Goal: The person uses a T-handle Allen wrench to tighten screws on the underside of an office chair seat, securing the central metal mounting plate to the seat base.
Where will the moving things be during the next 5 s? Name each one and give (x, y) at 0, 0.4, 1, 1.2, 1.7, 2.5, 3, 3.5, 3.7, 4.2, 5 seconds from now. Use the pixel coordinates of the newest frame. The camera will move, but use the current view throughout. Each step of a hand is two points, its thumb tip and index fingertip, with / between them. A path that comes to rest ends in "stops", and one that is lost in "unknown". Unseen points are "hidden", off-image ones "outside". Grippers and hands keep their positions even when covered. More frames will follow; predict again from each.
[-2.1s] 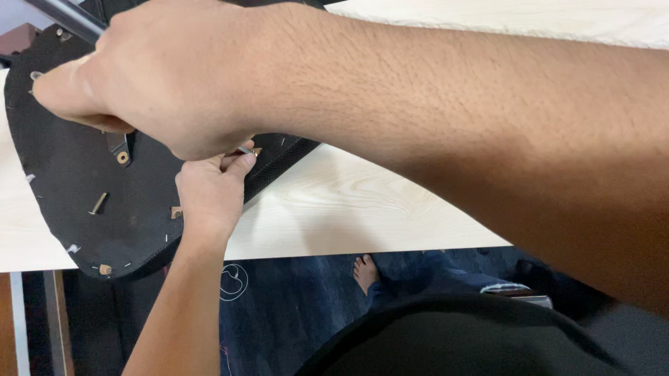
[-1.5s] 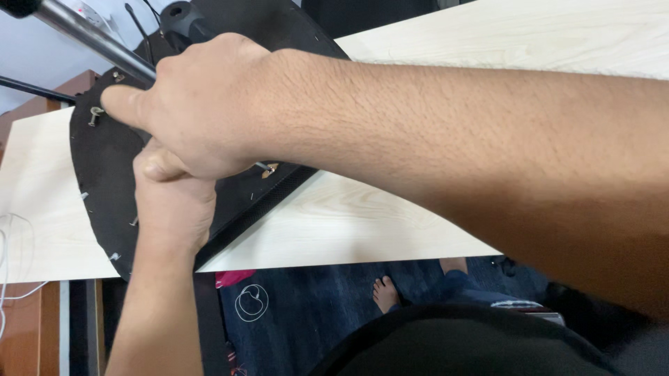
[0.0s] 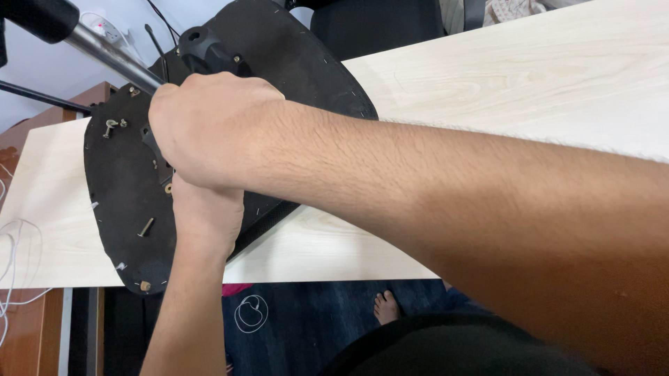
black T-handle Allen wrench: hidden hidden (255, 170) (251, 165) (257, 179) (258, 179) (246, 179) (252, 190) (246, 174) (253, 178) (253, 178)
left hand: (244, 152)/(235, 143) (268, 160)/(244, 133) (272, 219)/(247, 182) (271, 223)/(248, 187) (267, 219)/(251, 186) (248, 173)/(246, 166) (263, 183)/(257, 179) (267, 195)/(263, 191) (270, 189)/(265, 185) (271, 187)/(266, 183) (268, 186)/(263, 179)
right hand: (196, 142)/(201, 126) (211, 153)/(184, 132) (223, 138)/(193, 102) (212, 131)/(197, 101) (223, 146)/(200, 133) (213, 160)/(192, 139) (232, 171)/(215, 141) (254, 157)/(241, 122) (230, 165)/(219, 131) (205, 172)/(196, 134) (190, 168)/(189, 125)

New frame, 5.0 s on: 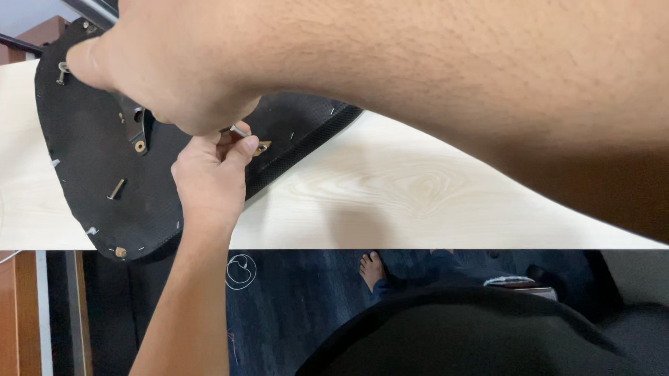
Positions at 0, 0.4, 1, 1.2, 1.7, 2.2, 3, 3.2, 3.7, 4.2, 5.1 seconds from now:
black T-handle Allen wrench: (232, 129) hidden hidden hidden hidden hidden hidden hidden hidden (248, 131) (257, 142)
left hand: (251, 140)/(245, 132) (252, 142)/(247, 144) (243, 123)/(228, 116) (250, 124)/(227, 101) (250, 123)/(220, 92) (250, 121)/(239, 101) (264, 135)/(258, 125) (243, 135)/(222, 113) (230, 111)/(208, 92) (225, 102)/(191, 81) (230, 108)/(219, 93)
right hand: (150, 114)/(142, 58) (140, 113)/(137, 53) (150, 105)/(122, 99) (156, 116)/(125, 104) (160, 118)/(133, 112) (158, 107)/(124, 84) (166, 117)/(87, 73) (155, 124)/(95, 84) (193, 114)/(139, 50) (188, 92)/(142, 27) (202, 97)/(152, 53)

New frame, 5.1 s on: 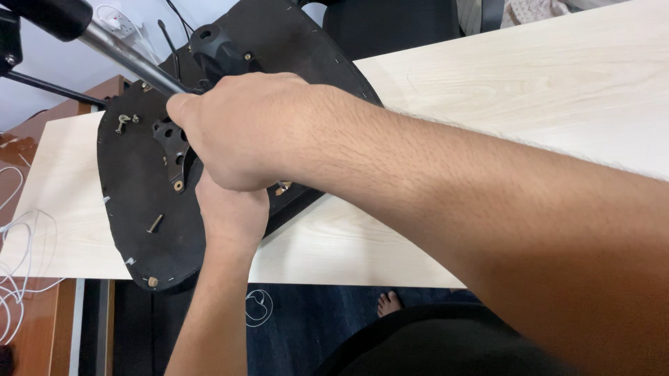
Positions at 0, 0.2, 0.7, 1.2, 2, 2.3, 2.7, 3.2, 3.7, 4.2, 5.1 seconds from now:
left hand: (261, 156)/(252, 142) (263, 156)/(247, 142) (272, 146)/(251, 127) (271, 154)/(257, 139) (260, 155)/(242, 137) (260, 156)/(246, 141) (264, 159)/(251, 149) (265, 162)/(252, 149) (261, 167)/(249, 160) (266, 156)/(252, 140) (266, 165)/(248, 147)
right hand: (242, 152)/(208, 116) (200, 139)/(215, 109) (220, 138)/(203, 116) (205, 147)/(223, 121) (218, 140)/(204, 109) (214, 160)/(203, 128) (223, 154)/(203, 124) (238, 153)/(198, 102) (226, 160)/(198, 118) (220, 168)/(200, 134) (206, 166)/(200, 154)

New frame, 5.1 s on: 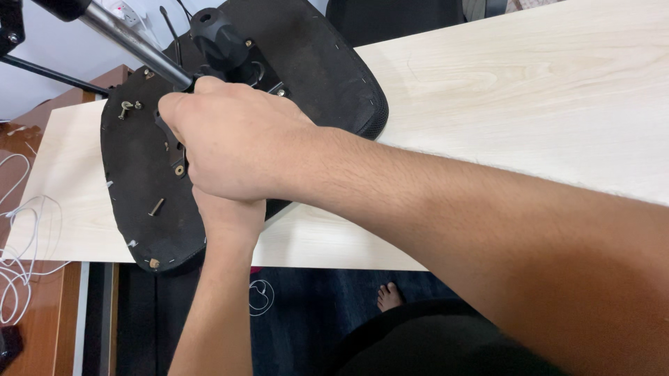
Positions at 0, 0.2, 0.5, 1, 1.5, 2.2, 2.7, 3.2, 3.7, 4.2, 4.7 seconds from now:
black T-handle Allen wrench: hidden hidden hidden hidden (171, 122) (162, 136) (171, 127) (182, 120) (198, 103) (192, 113) (190, 116)
left hand: (265, 150)/(247, 133) (266, 149)/(252, 134) (262, 153)/(247, 131) (258, 157)/(247, 146) (256, 148)/(214, 138) (253, 141)/(229, 137) (261, 133)/(225, 126) (255, 130)/(231, 134) (233, 160)/(197, 127) (252, 144)/(240, 130) (251, 137)/(248, 139)
right hand: (203, 149)/(198, 137) (196, 154)/(199, 146) (216, 150)/(185, 125) (202, 151)/(157, 109) (182, 144)/(157, 114) (171, 135)/(128, 120) (174, 120)/(143, 117) (188, 117)/(157, 114) (177, 112)/(174, 102) (173, 127)/(164, 117) (180, 134)/(169, 124)

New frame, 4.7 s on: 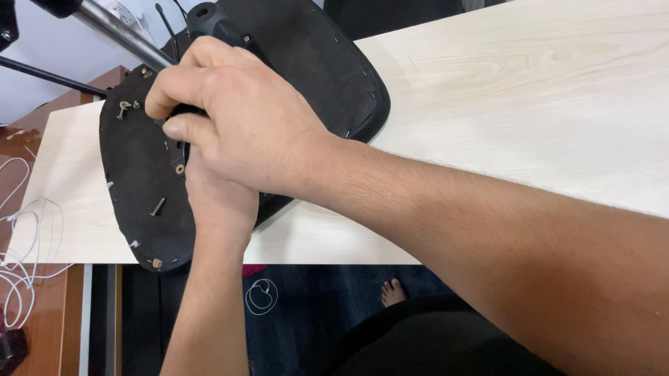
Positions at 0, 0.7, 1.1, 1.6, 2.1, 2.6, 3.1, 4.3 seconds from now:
black T-handle Allen wrench: (189, 111) (188, 101) (200, 104) (211, 104) (215, 142) (214, 142) (199, 120) (193, 111)
left hand: (251, 131)/(248, 134) (248, 134)/(238, 128) (255, 137)/(238, 124) (261, 132)/(245, 121) (277, 149)/(252, 142) (264, 139)/(252, 138) (257, 130)/(252, 142) (250, 136)/(247, 137)
right hand: (179, 128)/(168, 118) (188, 104)/(162, 89) (189, 104)/(173, 108) (197, 124)/(184, 105) (197, 163)/(178, 132) (199, 159)/(173, 128) (212, 126)/(171, 93) (193, 118)/(155, 87)

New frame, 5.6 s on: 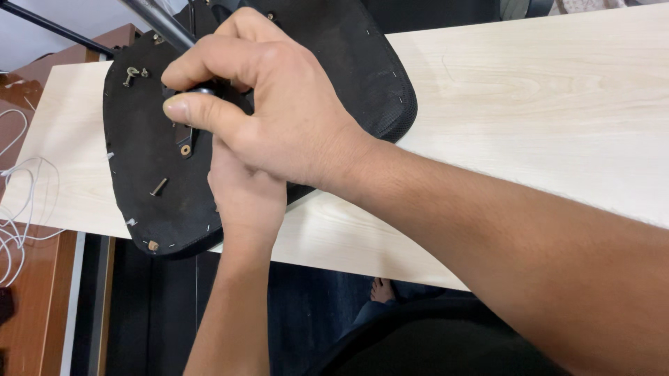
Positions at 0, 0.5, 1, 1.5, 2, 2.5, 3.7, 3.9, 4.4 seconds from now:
black T-handle Allen wrench: (222, 94) (236, 99) (235, 91) (213, 112) (219, 113) (225, 118) (197, 106) (220, 104) (198, 97)
left hand: (280, 127)/(254, 106) (276, 135)/(257, 123) (269, 137)/(250, 123) (268, 128)/(245, 120) (279, 128)/(261, 125) (281, 125)/(265, 123) (269, 129)/(264, 134) (272, 132)/(253, 127) (269, 120)/(253, 108)
right hand: (180, 113)/(177, 96) (206, 122)/(200, 105) (203, 107)/(194, 83) (191, 126)/(165, 90) (198, 127)/(173, 96) (219, 125)/(180, 105) (184, 120)/(159, 99) (184, 125)/(182, 106) (191, 107)/(162, 88)

